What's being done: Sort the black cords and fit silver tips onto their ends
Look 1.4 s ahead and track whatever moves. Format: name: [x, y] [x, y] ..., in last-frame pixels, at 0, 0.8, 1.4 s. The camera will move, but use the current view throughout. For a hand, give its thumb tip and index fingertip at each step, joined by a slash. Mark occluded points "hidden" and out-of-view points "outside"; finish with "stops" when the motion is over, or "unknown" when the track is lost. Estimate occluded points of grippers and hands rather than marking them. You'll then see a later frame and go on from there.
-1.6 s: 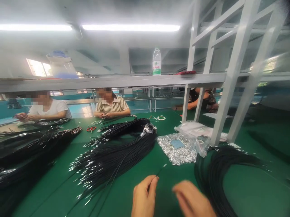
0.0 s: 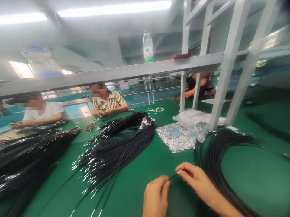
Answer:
small silver tip: [178, 173] [169, 176] [166, 175]
left hand: [167, 180]/[173, 182] [167, 179]/[171, 174] [165, 177]/[170, 180]
right hand: [178, 170]/[176, 173] [176, 153]/[172, 155] [179, 161]/[177, 161]

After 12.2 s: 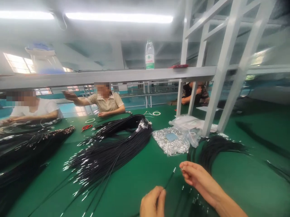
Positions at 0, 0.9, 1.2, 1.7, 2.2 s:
black cord: [168, 182] [170, 192] [172, 186] [174, 186] [171, 184]
small silver tip: [183, 169] [175, 184] [170, 190] [170, 191] [167, 190]
left hand: [164, 191]/[167, 200] [167, 195]/[173, 206] [165, 193]/[167, 188] [168, 193]/[174, 194] [165, 191]/[171, 200]
right hand: [181, 165]/[179, 168] [173, 181]/[172, 174] [185, 163]/[184, 161] [175, 153]/[176, 155] [181, 162]/[180, 163]

